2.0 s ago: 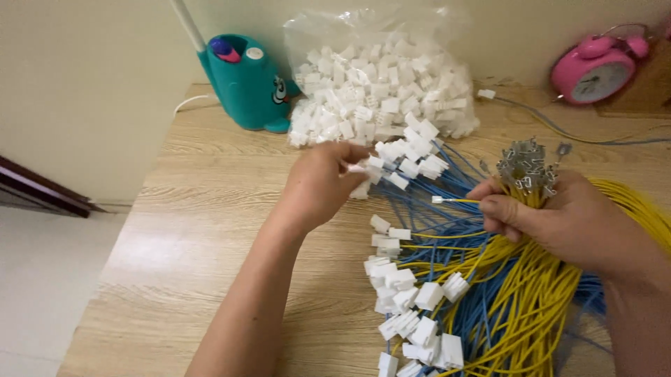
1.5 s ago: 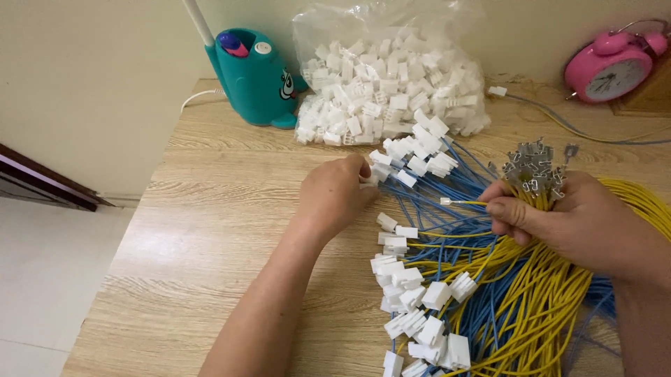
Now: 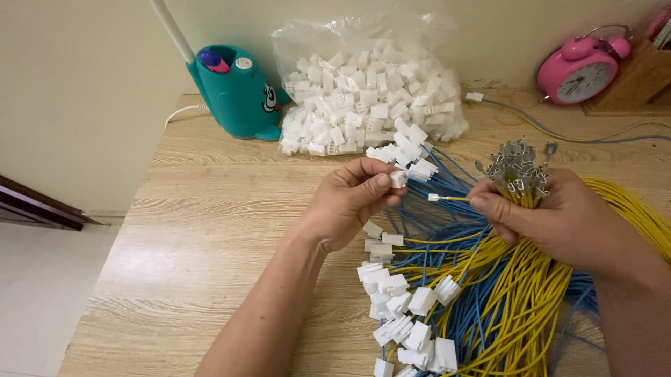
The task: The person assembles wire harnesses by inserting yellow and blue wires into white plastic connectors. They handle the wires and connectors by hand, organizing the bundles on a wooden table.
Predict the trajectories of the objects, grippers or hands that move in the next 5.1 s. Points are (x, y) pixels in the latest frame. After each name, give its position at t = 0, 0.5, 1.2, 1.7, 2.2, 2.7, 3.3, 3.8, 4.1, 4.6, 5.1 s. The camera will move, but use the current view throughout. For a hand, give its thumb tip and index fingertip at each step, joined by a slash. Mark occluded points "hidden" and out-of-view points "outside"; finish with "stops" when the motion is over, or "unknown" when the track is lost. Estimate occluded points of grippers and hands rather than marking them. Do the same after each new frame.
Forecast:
bundle of yellow wires with metal terminals: (520, 191) (511, 192) (494, 198) (485, 196) (480, 195) (479, 195) (482, 191) (489, 191) (481, 198) (473, 203) (477, 204)
white plastic connector on blue wire: (397, 179) (408, 195) (413, 196) (422, 194) (430, 192) (432, 194) (433, 192) (426, 190) (434, 196) (438, 197) (441, 199)
left hand: (387, 181)/(390, 173) (399, 181)/(415, 188) (405, 182)/(421, 187) (414, 181)/(425, 185) (421, 182)/(423, 182) (417, 186)/(431, 183) (414, 189)/(429, 181) (406, 179)/(420, 180) (414, 185)/(428, 186) (418, 186)/(431, 187) (423, 192)/(432, 189)
right hand: (476, 200)/(476, 208) (470, 202)/(465, 195) (463, 205)/(460, 205) (460, 201)/(458, 208) (451, 203)/(449, 192) (455, 204)/(449, 200) (452, 201)/(446, 185) (460, 204)/(456, 196) (458, 202)/(455, 200) (454, 212)/(455, 197) (461, 221)/(454, 208)

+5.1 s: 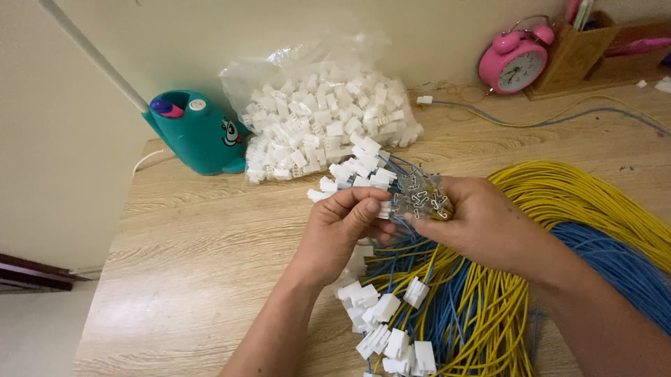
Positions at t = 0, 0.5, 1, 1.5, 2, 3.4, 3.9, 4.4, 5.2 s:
bundle of yellow wires with metal terminals: (428, 205) (425, 205) (447, 197) (435, 202) (436, 197) (427, 201) (422, 212) stops
white plastic connector on blue wire: (384, 209) (391, 210) (388, 297) stops
white plastic connector on blue wire: hidden (311, 220) (311, 220) (311, 221) (311, 221) (361, 215) (365, 215) stops
left hand: (377, 202)/(387, 197) (382, 202)/(394, 199) (386, 230)/(391, 231) (375, 206)/(382, 206) (314, 224)/(316, 214) (357, 213)/(369, 207) (361, 210)/(371, 207) (363, 212)/(370, 206) (366, 214)/(374, 204)
right hand: (416, 224)/(409, 213) (401, 218)/(397, 211) (406, 220)/(416, 233) (402, 225)/(400, 224) (405, 220)/(407, 221) (404, 217)/(401, 209) (413, 232)/(422, 219) (402, 220)/(396, 205) (400, 220)/(398, 215)

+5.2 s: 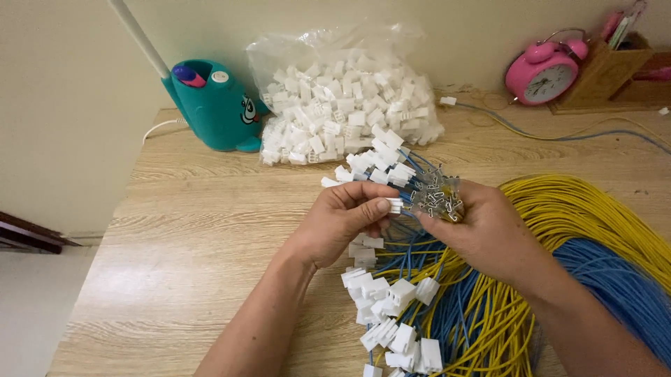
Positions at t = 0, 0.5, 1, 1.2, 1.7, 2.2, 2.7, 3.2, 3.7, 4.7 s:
bundle of yellow wires with metal terminals: (440, 206) (443, 208) (429, 210) (423, 208) (423, 200) (417, 203) (428, 200) (421, 209) (422, 209) (440, 202)
white plastic connector on blue wire: (394, 205) (386, 225) (353, 250) (353, 250) (353, 250) (353, 250) (353, 250) hidden hidden hidden
white plastic connector on blue wire: hidden hidden hidden hidden hidden hidden hidden (342, 195) (345, 195) (357, 189)
left hand: (387, 206)/(394, 197) (384, 230)/(389, 225) (402, 222)/(404, 200) (399, 221)/(399, 197) (387, 199)/(385, 186) (394, 210)/(391, 206) (387, 212)/(385, 212) (424, 319)/(440, 311) (344, 205)/(348, 191) (363, 199)/(368, 179)
right hand: (420, 215)/(418, 210) (411, 220)/(406, 217) (395, 223)/(425, 253) (395, 222)/(422, 249) (393, 214)/(418, 238) (385, 214)/(400, 219) (404, 208)/(409, 198) (400, 218)/(404, 247) (400, 215)/(404, 230) (414, 197)/(408, 221)

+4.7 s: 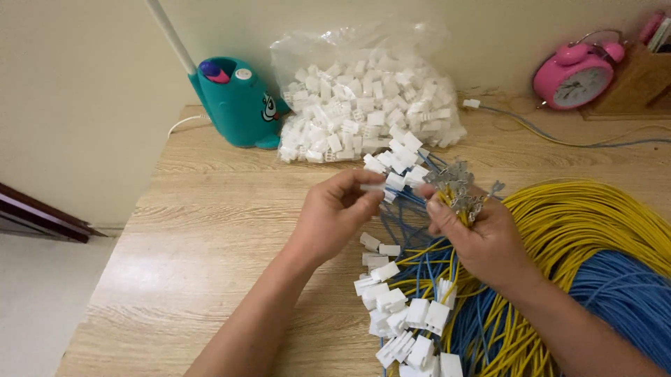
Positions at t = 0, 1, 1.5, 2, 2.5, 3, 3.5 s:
bundle of yellow wires with metal terminals: (459, 204) (439, 210) (439, 210) (436, 208) stops
white plastic connector on blue wire: (372, 187) (391, 202) (393, 204) (392, 202) (393, 203) (403, 212) (399, 206)
left hand: (378, 199)/(384, 179) (386, 200)/(398, 186) (387, 204)/(398, 187) (390, 205)/(399, 189) (390, 205)/(400, 190) (402, 214)/(409, 199) (397, 207)/(401, 194)
right hand: (432, 198)/(425, 222) (417, 216)/(421, 216) (418, 219)/(422, 223) (412, 211)/(422, 221) stops

